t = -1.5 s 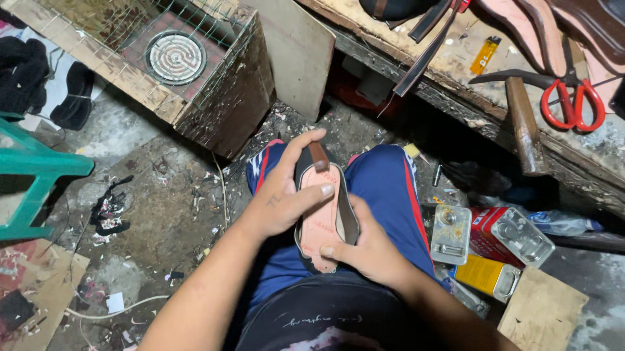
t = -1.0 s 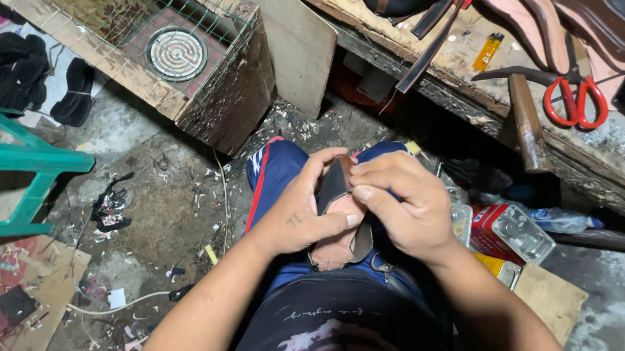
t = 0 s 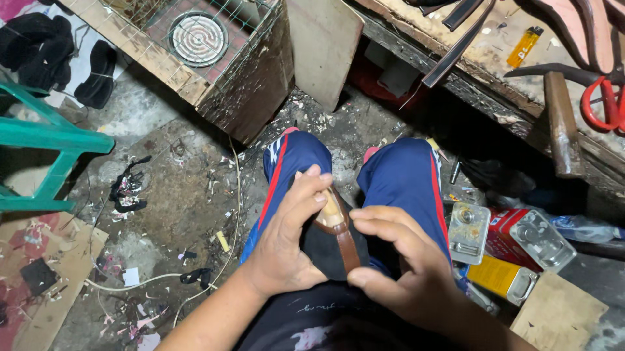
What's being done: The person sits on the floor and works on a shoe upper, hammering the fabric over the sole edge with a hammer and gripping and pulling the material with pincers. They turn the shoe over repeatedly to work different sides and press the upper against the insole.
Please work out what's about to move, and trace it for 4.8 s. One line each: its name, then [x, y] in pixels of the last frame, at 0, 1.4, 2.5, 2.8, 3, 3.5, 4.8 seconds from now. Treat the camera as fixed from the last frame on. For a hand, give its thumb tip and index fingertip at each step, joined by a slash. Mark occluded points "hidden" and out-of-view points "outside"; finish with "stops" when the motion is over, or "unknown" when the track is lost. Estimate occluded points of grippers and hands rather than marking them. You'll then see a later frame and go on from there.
black shoe upper on wooden last: [334, 242] [369, 162] [298, 167] [303, 174] [310, 183] [326, 203] [334, 170]
metal pincers with grey handles: [411, 278] [411, 278] [345, 219] [352, 216] [370, 236] [386, 239] [383, 197]
left hand: [352, 263]/[323, 194] [372, 192]/[368, 119] [304, 201]/[295, 125] [297, 210]/[312, 134] [311, 219]/[326, 145] [332, 236]/[351, 164] [324, 199]/[333, 116]
right hand: [357, 274]/[358, 224] [422, 186]/[418, 168] [347, 226]/[317, 213] [359, 232]/[337, 225] [368, 238]/[340, 245] [394, 261]/[386, 258] [371, 217]/[362, 211]

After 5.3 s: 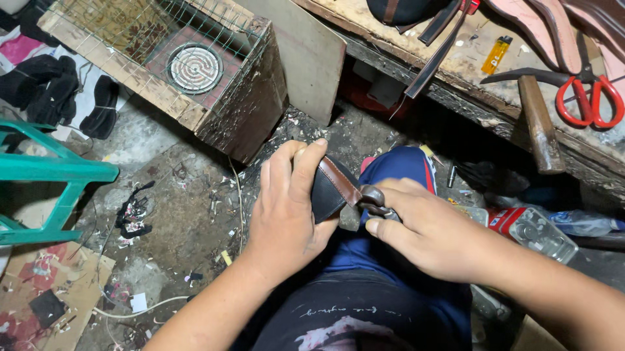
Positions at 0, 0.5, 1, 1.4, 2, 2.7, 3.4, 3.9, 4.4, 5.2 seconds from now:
black shoe upper on wooden last: [333, 188] [337, 195] [298, 158] [338, 137] [381, 179] [338, 184] [381, 181] [353, 188] [351, 189] [339, 186]
metal pincers with grey handles: [383, 209] [387, 212] [340, 176] [369, 188] [400, 223] [414, 238] [402, 228] [416, 242] [403, 244] [415, 237]
left hand: [330, 212]/[321, 140] [335, 219]/[325, 146] [322, 175]/[275, 113] [346, 166]/[345, 101] [393, 183]/[402, 160] [391, 199]/[401, 172] [399, 187]/[409, 165] [405, 197]/[409, 178] [402, 200]/[417, 175] [392, 209]/[417, 174]
right hand: [372, 223]/[360, 210] [382, 232]/[382, 224] [322, 184]/[341, 163] [358, 184]/[354, 169] [397, 213]/[380, 202] [397, 225]/[392, 231] [404, 222]/[383, 213] [407, 229]/[395, 232] [401, 236]/[385, 227] [416, 235]/[397, 223]

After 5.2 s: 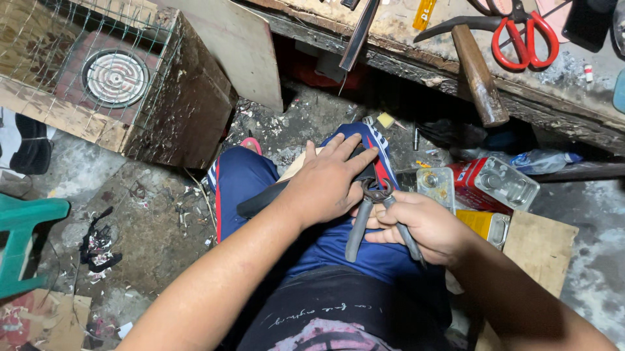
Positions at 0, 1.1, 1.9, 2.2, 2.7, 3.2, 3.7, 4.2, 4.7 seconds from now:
black shoe upper on wooden last: [298, 177] [311, 177] [331, 172] [283, 180] [268, 215] [287, 219] [269, 213] [315, 237] [288, 211]
metal pincers with grey handles: [381, 214] [377, 218] [390, 227] [370, 240] [390, 256] [372, 269] stops
left hand: [356, 189]/[373, 148] [366, 180]/[371, 144] [343, 192]/[344, 134] [289, 198]/[258, 140] [242, 167]/[247, 135] [270, 200]/[291, 159] [267, 211]/[269, 178] [311, 261]/[313, 209] [283, 200]/[290, 174]
right hand: [384, 210]/[364, 202] [384, 210]/[361, 198] [400, 231]/[380, 219] [390, 252]/[366, 237] [398, 262]/[384, 238] [318, 196]/[295, 161] [324, 235]/[310, 220] [344, 186]/[330, 187] [313, 227]/[320, 193]

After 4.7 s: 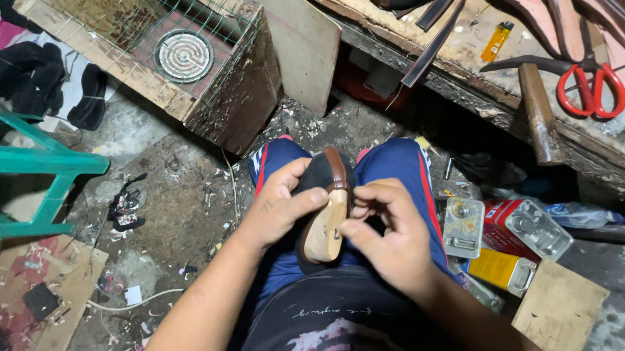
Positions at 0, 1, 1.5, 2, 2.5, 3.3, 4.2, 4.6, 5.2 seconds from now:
black shoe upper on wooden last: [324, 207] [290, 214] [294, 214] [301, 217] [315, 228] [321, 213] [332, 170] [339, 172] [350, 174]
metal pincers with grey handles: [400, 279] [400, 279] [400, 279] [400, 279] [400, 279] [400, 279] [400, 279] [414, 276] [429, 273]
left hand: [322, 195]/[331, 172] [282, 195]/[297, 193] [277, 177]/[297, 180] [287, 201]/[302, 188] [314, 232]/[321, 213] [257, 210]/[280, 205] [306, 192]/[294, 157] [338, 180]/[329, 141] [332, 157]/[324, 160]
right hand: [344, 227]/[359, 195] [302, 256]/[306, 215] [297, 245]/[300, 180] [326, 220]/[322, 197] [336, 236]/[345, 218] [374, 248]/[362, 200] [367, 193]/[375, 148] [355, 251]/[358, 213] [414, 275]/[405, 267]

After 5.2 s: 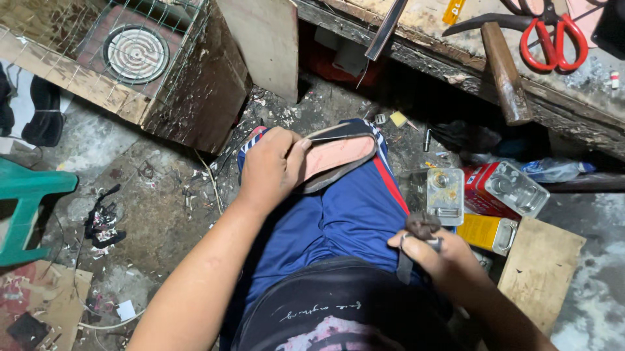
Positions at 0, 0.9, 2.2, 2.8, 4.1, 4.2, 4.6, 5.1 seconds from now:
black shoe upper on wooden last: [327, 158] [326, 159] [328, 158] [327, 157] [324, 145] [322, 153] [328, 155] [325, 158]
metal pincers with grey handles: [415, 246] [385, 178] [364, 174] [369, 177] [352, 197] [338, 200] [325, 195] [315, 204]
left hand: [306, 143]/[299, 147] [312, 173]/[307, 152] [337, 180]/[334, 139] [344, 158]/[332, 134] [301, 155]/[271, 123] [294, 175]/[271, 146] [290, 189]/[294, 160] [289, 194]/[293, 166]
right hand: [403, 250]/[393, 243] [378, 193]/[382, 171] [364, 193]/[377, 184] [370, 196]/[381, 180] [347, 207]/[333, 191] [334, 212]/[323, 203] [326, 211]/[324, 197] [319, 219]/[324, 196]

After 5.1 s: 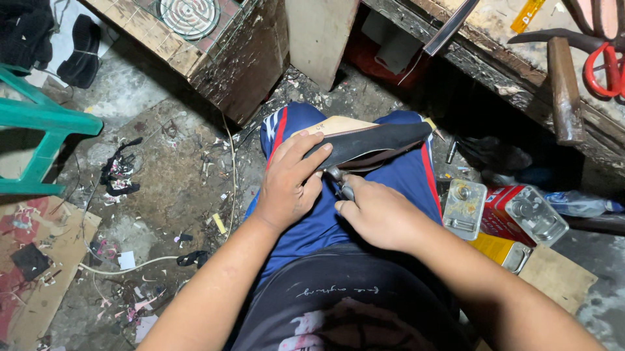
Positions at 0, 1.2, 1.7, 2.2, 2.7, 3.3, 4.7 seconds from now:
black shoe upper on wooden last: [359, 144] [362, 139] [358, 125] [362, 129] [353, 139] stops
metal pincers with grey handles: [342, 187] [336, 181] [332, 172] [340, 184] [396, 163] [388, 168] [386, 163]
left hand: [315, 173]/[327, 146] [311, 166]/[323, 127] [321, 149]/[322, 111] [325, 158]/[322, 118] [315, 169]/[316, 128] [368, 146]/[371, 110] [360, 155]/[370, 109]
right hand: [340, 204]/[347, 183] [338, 197]/[350, 192] [328, 187]/[343, 182] [335, 202]/[342, 195] [397, 180]/[406, 157] [390, 170]/[381, 175] [390, 181]/[401, 159]

